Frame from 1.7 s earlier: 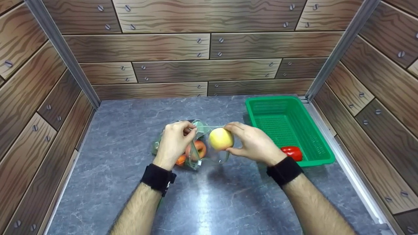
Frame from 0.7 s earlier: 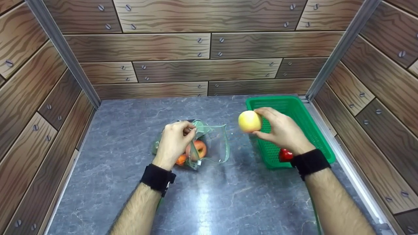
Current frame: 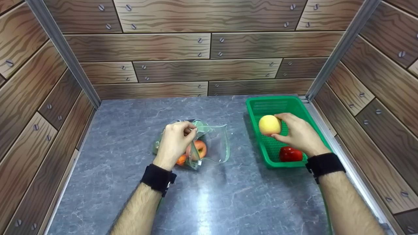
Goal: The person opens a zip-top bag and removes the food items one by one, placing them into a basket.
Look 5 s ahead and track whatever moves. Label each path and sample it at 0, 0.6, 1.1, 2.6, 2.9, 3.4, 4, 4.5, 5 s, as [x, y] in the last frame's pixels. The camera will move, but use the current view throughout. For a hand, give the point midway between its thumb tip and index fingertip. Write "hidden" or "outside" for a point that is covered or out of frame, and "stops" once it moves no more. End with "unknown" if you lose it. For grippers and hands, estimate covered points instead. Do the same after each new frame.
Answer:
yellow apple: [270, 125] [274, 138] [274, 146] [275, 151] stops
right hand: [277, 130] [281, 142] [278, 149] [272, 139] [265, 138] [252, 139] [233, 144] [220, 149] [213, 151]

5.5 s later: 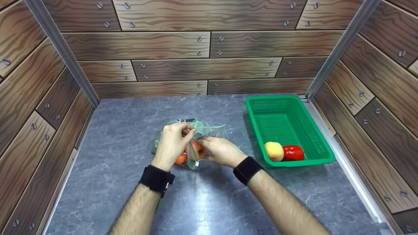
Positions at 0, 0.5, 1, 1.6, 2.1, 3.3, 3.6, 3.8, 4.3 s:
red apple: [195, 150] [194, 151] [195, 154] [199, 152] [206, 147] [217, 136] [222, 132] [227, 128] [245, 121]
right hand: [205, 153] [201, 153] [202, 155] [203, 154] [212, 150] [223, 139] [228, 136] [233, 132] [251, 124]

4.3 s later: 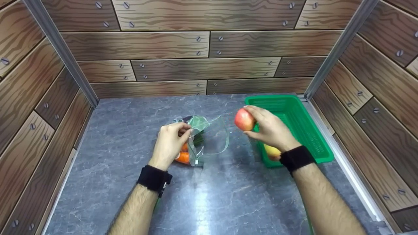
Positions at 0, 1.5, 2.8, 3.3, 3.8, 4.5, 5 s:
red apple: [245, 120] [286, 128] [288, 134] [290, 133] [294, 134] stops
right hand: [250, 124] [290, 131] [291, 136] [293, 132] [284, 123] [264, 119] [246, 123]

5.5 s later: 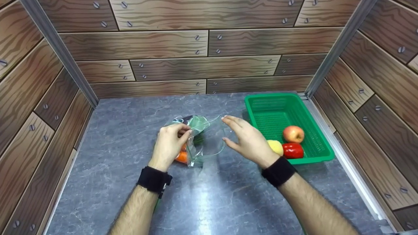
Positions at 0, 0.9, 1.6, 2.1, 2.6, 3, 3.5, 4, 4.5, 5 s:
orange carrot with green top: hidden hidden hidden hidden hidden [189, 141] [189, 140] [191, 142] [199, 139] [207, 136]
right hand: [229, 131] [210, 144] [208, 142] [206, 142] [208, 142] [209, 142] [210, 143] [213, 142] [221, 140] [228, 136]

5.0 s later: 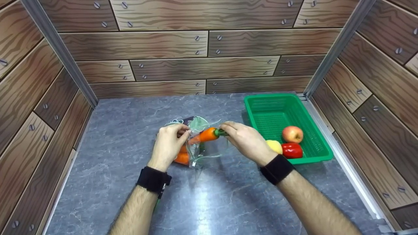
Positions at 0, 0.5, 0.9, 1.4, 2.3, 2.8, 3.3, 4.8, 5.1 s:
orange carrot with green top: [207, 136] [213, 131] [221, 126] [232, 120] [261, 107] [271, 108] [275, 112] [272, 129] [265, 127]
right hand: [228, 136] [236, 131] [248, 126] [261, 120] [290, 112] [296, 113] [299, 118] [290, 138] [290, 138]

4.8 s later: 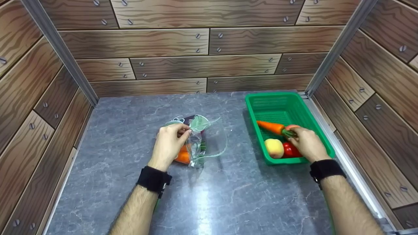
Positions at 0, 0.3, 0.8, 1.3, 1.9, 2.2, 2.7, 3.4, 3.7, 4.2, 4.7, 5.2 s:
right hand: [291, 137] [291, 136] [279, 127] [260, 125] [235, 132] [223, 137] [214, 142] [211, 145] [212, 147] [211, 150] [212, 152] [213, 148]

